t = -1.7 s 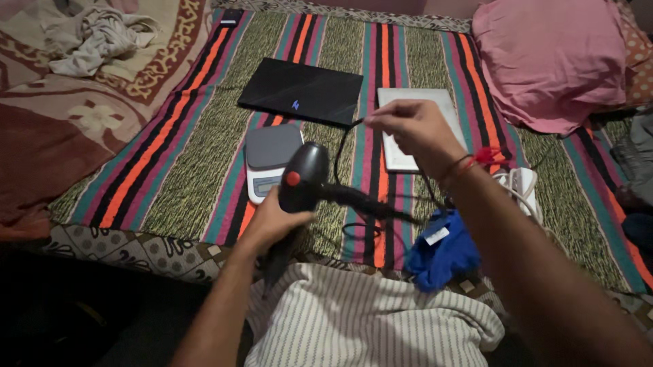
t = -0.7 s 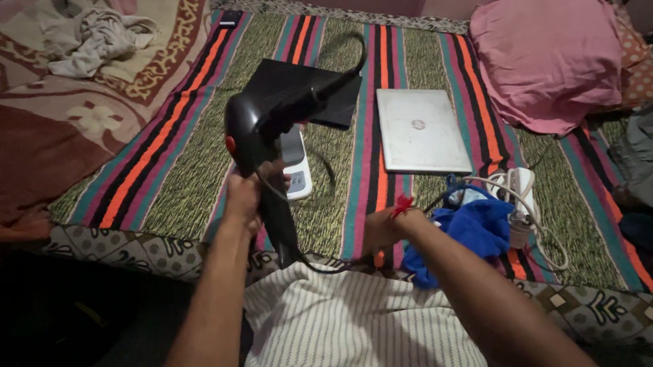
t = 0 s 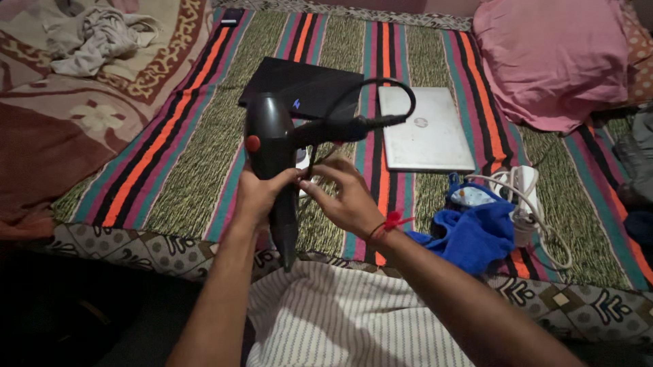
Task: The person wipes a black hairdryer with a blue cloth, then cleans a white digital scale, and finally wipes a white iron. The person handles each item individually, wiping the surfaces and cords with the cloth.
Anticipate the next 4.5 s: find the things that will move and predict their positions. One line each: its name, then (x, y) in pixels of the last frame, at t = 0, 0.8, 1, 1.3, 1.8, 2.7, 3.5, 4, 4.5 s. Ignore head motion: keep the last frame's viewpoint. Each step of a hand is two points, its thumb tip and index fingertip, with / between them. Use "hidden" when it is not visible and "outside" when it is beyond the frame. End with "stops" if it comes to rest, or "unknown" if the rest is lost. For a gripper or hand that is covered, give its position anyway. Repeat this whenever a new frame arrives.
black hairdryer with cord: (273, 153) (312, 188) (306, 177) (295, 158) (278, 163) (270, 159) (273, 152) (310, 189) (246, 159)
left hand: (298, 171)/(286, 155) (307, 220)/(303, 161) (307, 206)/(288, 164) (305, 185)/(275, 159) (302, 184)/(285, 165) (292, 166)/(268, 158) (282, 170)/(282, 159) (314, 214)/(296, 170) (274, 164)/(232, 159)
right hand: (302, 185)/(308, 170) (348, 189)/(367, 185) (332, 169)/(334, 180) (293, 187)/(283, 194) (306, 210)/(300, 203) (342, 185)/(351, 186) (359, 193)/(379, 188) (366, 167)/(371, 161) (338, 191)/(324, 158)

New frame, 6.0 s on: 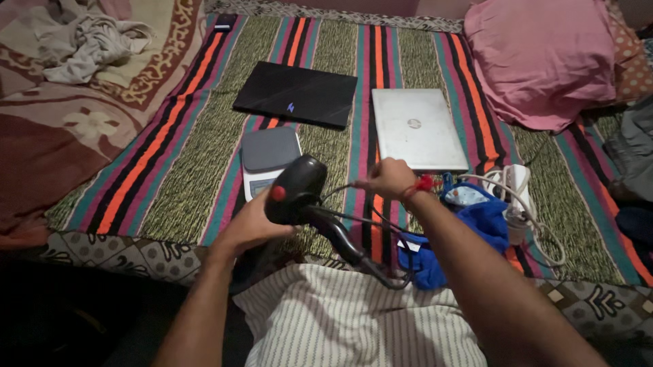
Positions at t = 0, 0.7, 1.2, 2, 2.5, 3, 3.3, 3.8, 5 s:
black hairdryer with cord: (292, 202) (267, 179) (290, 200) (302, 198) (277, 203) (303, 223) (285, 204) (273, 193) (83, 131)
left hand: (295, 232)/(290, 186) (288, 192)/(244, 179) (298, 198)/(301, 205) (321, 214)/(312, 202) (288, 219)/(289, 209) (308, 252)/(296, 205) (304, 222)/(269, 200) (281, 199)/(286, 197) (68, 116)/(100, 112)
right hand: (354, 187)/(373, 190) (309, 197)/(305, 165) (324, 229)/(316, 234) (326, 231)/(333, 228) (336, 233)/(339, 233) (345, 186)/(358, 197) (317, 207)/(317, 191) (302, 233)/(302, 230) (376, 220)/(382, 219)

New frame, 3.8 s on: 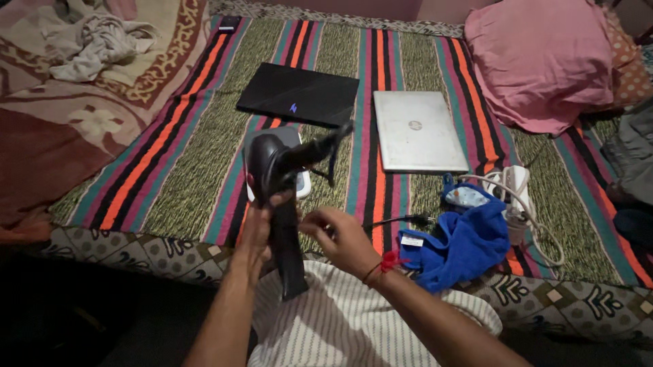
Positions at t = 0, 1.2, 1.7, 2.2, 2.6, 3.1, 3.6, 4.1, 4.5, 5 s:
black hairdryer with cord: (278, 189) (89, 124) (86, 135) (157, 180) (167, 183) stops
white digital scale: (290, 143) (290, 143) (290, 143) (290, 143) (290, 143) (291, 152) (309, 145) (360, 188) (364, 209) (366, 231)
left hand: (285, 194)/(290, 193) (76, 108)/(107, 105) (95, 119)/(62, 145) (172, 170)/(134, 202) (242, 170)/(224, 165) (265, 172)/(268, 185) (297, 173)/(303, 175) (323, 209)/(330, 212) (325, 227)/(329, 224) (325, 242)/(334, 238)
right hand: (306, 229)/(306, 226) (379, 218)/(384, 217) (373, 222)/(379, 221) (263, 249)/(253, 227) (285, 232)/(280, 214) (345, 187)/(345, 181) (341, 181)/(338, 175) (375, 210)/(378, 197) (375, 238)/(386, 215) (391, 249)/(396, 236)

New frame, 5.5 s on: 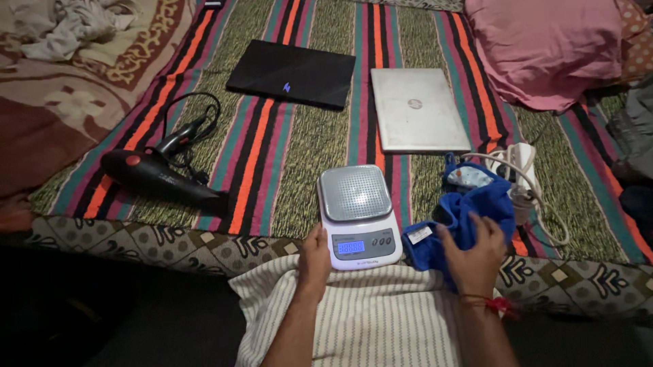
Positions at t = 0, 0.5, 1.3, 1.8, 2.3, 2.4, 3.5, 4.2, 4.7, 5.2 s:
blue cloth: (467, 217) (469, 214) (321, 184) (373, 173) (312, 177) (314, 176) (315, 175) (385, 188) (378, 194) (362, 200)
left hand: (322, 231)/(324, 223) (319, 223)/(321, 223) (324, 231)/(322, 238) (318, 220)/(319, 218) (319, 229)/(322, 226) (321, 229)/(321, 229) (320, 228)/(322, 226) (319, 221)/(322, 221) stops
right hand: (443, 229)/(471, 214) (464, 230)/(474, 218) (320, 214)/(314, 188) (371, 190)/(380, 160) (311, 215)/(305, 192) (316, 213)/(310, 190) (315, 215)/(310, 187) (400, 214)/(400, 199) (371, 246)/(376, 208) (390, 247)/(381, 211)

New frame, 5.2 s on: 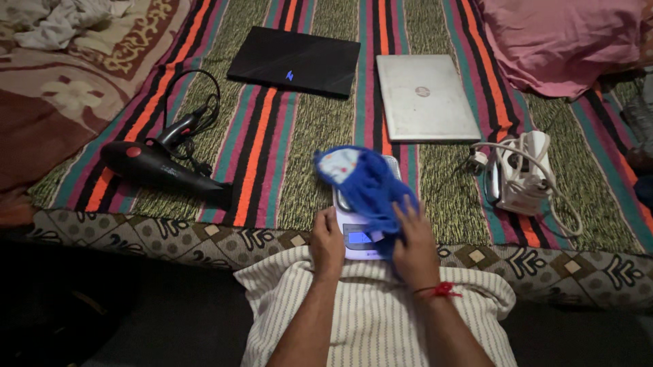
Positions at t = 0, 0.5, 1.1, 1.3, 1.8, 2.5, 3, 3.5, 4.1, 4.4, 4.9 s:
white digital scale: (363, 212) (373, 207) (371, 206) (369, 207) (370, 206) (372, 208) (375, 203) (363, 201) (368, 176) (304, 168) (324, 175)
blue cloth: (372, 192) (433, 193) (435, 199) (435, 199) (435, 199) (440, 203) (437, 202) (414, 202) (439, 206) stops
left hand: (332, 212)/(333, 213) (332, 212)/(334, 212) (332, 212)/(334, 213) (331, 212)/(333, 211) (333, 211)/(334, 212) (331, 211)/(333, 213) (397, 256)/(335, 211) (384, 251)/(339, 210) (381, 225)/(337, 201) (324, 211)/(319, 218) (321, 212)/(324, 206)
right hand: (402, 239)/(394, 203) (453, 231)/(459, 209) (404, 257)/(392, 232) (409, 265)/(384, 232) (403, 262)/(385, 234) (449, 241)/(454, 213) (441, 241)/(448, 210) (395, 244)/(386, 223) (467, 231)/(458, 221) (464, 227)/(454, 229) (472, 228)/(459, 226)

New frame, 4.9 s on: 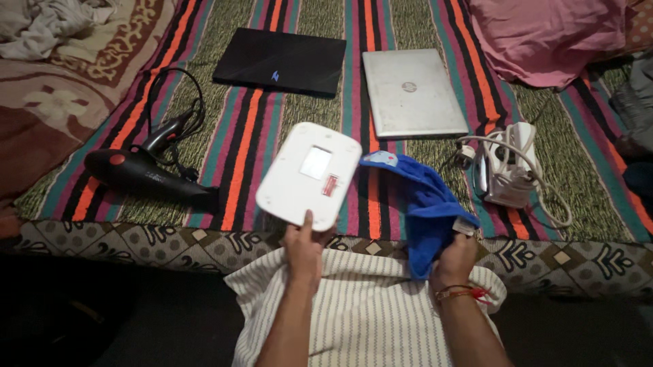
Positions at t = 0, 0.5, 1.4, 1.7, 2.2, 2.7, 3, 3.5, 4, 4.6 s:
white digital scale: (309, 175) (356, 195) (358, 190) (346, 184) (345, 198) (347, 188) (348, 188) (343, 186) (350, 182) (348, 180)
blue cloth: (428, 204) (459, 214) (402, 210) (375, 193) (372, 154) (398, 136) (406, 146) (384, 163) (393, 151) (396, 170)
left hand: (307, 213)/(311, 207) (347, 227)/(353, 231) (345, 241)/(304, 205) (342, 231)/(302, 208) (376, 242)/(300, 211) (377, 241)/(301, 208) (376, 241)/(301, 208) (374, 239)/(301, 209) stops
right hand: (462, 224)/(449, 222) (501, 222)/(481, 199) (359, 255)/(347, 236) (339, 245)/(330, 224) (323, 190)/(320, 163) (362, 159)/(360, 130) (394, 179)/(390, 154) (361, 215)/(347, 188) (375, 174)/(370, 151) (394, 225)/(384, 199)

